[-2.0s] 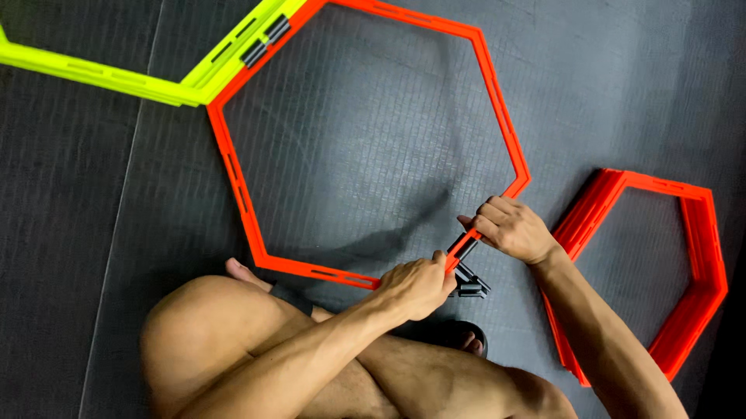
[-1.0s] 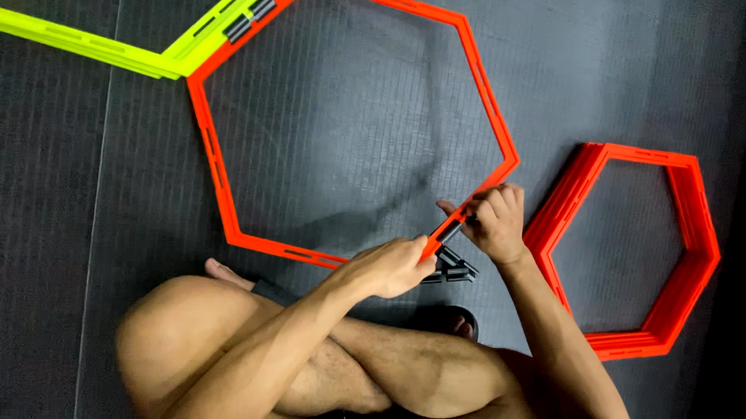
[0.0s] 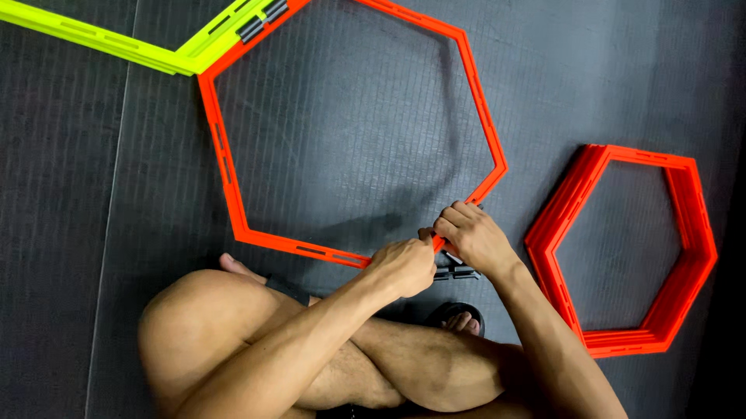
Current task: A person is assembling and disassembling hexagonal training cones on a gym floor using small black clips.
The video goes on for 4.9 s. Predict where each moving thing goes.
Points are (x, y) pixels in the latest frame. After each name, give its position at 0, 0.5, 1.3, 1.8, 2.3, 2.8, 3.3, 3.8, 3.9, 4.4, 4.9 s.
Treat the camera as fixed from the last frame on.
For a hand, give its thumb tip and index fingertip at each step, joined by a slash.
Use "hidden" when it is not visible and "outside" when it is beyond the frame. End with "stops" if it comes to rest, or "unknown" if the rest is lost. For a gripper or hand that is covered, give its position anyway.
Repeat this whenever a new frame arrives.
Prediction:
orange hexagonal ring: (352, 130) (354, 128) (353, 120) (359, 123) (365, 123) stops
small black clip: hidden hidden (487, 258) (501, 257) (465, 252) (458, 246) (477, 238) (453, 251) (455, 252) (467, 256) (473, 257)
small black clip: (455, 260) (455, 260) (455, 260) (455, 260) (455, 260) (454, 255) (467, 244) (449, 258) (452, 258) (464, 264) (469, 265)
left hand: (431, 256)/(422, 237) (429, 262)/(418, 239) (421, 256)/(414, 225) (418, 254)/(413, 223) (412, 254)/(409, 224) (414, 255)/(411, 224) (413, 257)/(410, 226) stops
right hand: (437, 241)/(443, 233) (436, 233)/(443, 235) (490, 230)/(515, 229) (502, 258)/(506, 255) (449, 273)/(461, 243) (455, 257)/(461, 239) (457, 264)/(475, 235) (451, 259)/(462, 244) (455, 257)/(463, 246) (463, 277)/(470, 266) (472, 270)/(474, 267)

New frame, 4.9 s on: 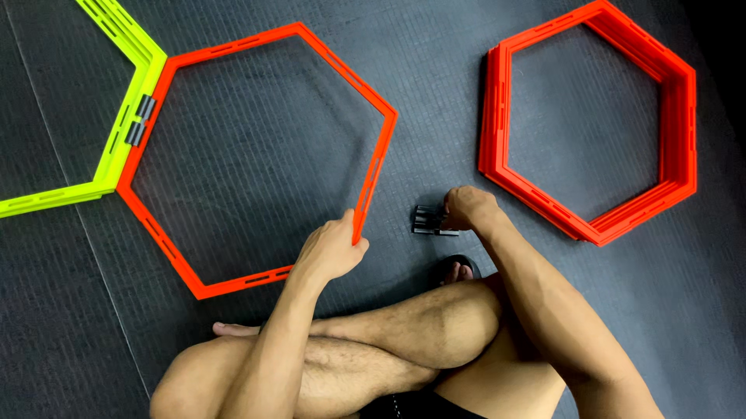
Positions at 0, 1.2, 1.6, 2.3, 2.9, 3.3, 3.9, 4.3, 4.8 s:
orange hexagonal ring: (258, 158) (337, 152) (441, 131) outside (524, 262) (519, 277) (500, 264) (505, 264) (470, 279)
linked neon yellow hexagonal rings: (56, 102) (56, 102) (146, 90) (180, 113) (194, 136) (206, 149) (213, 151) (214, 153) (211, 156)
small black clip: (432, 209) (420, 182) stops
small black clip: (431, 219) (419, 191) stops
left hand: (359, 241)/(352, 222) (421, 295)/(391, 234) (382, 295)/(379, 291) outside outside outside (307, 227)/(280, 197) (299, 215)/(286, 217) (282, 204)/(272, 221)
right hand: (444, 221)/(448, 216) (456, 89)/(466, 90) (610, 60)/(579, 33) (290, 192)/(278, 177) (305, 178)/(289, 169) (301, 188)/(312, 178) (314, 168)/(307, 183) (319, 172)/(310, 179) (387, 325)/(371, 286)

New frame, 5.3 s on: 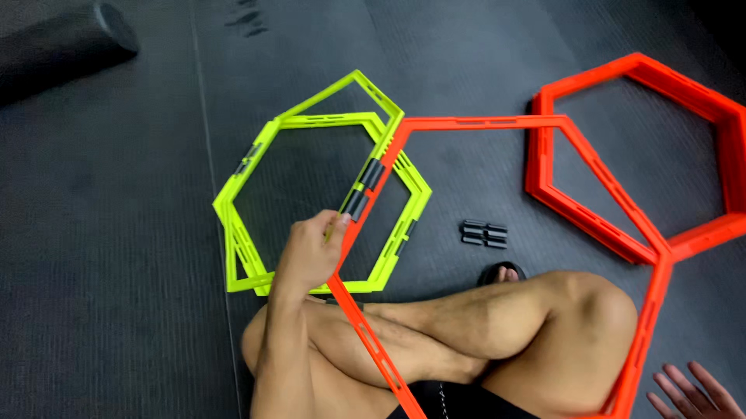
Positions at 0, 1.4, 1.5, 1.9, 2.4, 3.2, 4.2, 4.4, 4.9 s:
orange hexagonal ring: (495, 274) (407, 246) (400, 249) (398, 248) (402, 251) (411, 251) stops
linked neon yellow hexagonal rings: (315, 192) (280, 179) (276, 180) (277, 174) (278, 170) stops
left hand: (344, 217)/(342, 233) (283, 233)/(266, 234) (280, 236)/(265, 236) (277, 235)/(256, 236) (281, 233)/(265, 232) (286, 237)/(272, 234) stops
right hand: (721, 385)/(683, 360) (626, 250)/(629, 240) (599, 239)/(619, 220) (554, 221)/(571, 212) (560, 223)/(573, 216) (568, 206)/(565, 215) (568, 207)/(564, 214) stops

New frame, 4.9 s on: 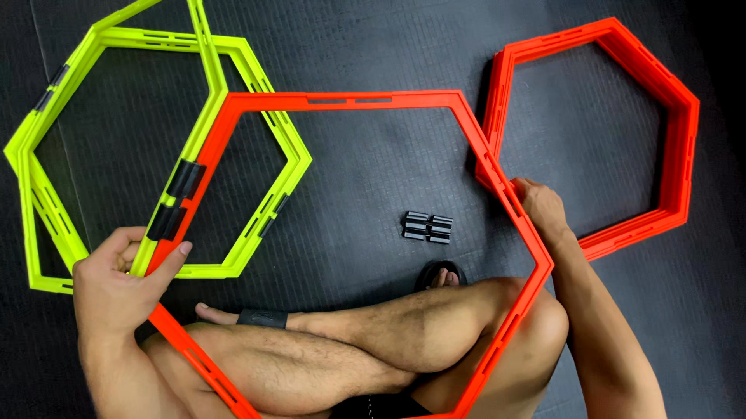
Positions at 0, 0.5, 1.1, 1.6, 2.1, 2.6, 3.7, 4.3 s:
right hand: (514, 193)/(510, 194) (519, 197)/(519, 203) (513, 196)/(510, 197) (505, 204)/(514, 192) (504, 202)/(507, 188) (514, 198)/(513, 186) (511, 192)/(510, 184) (510, 192)/(516, 178)

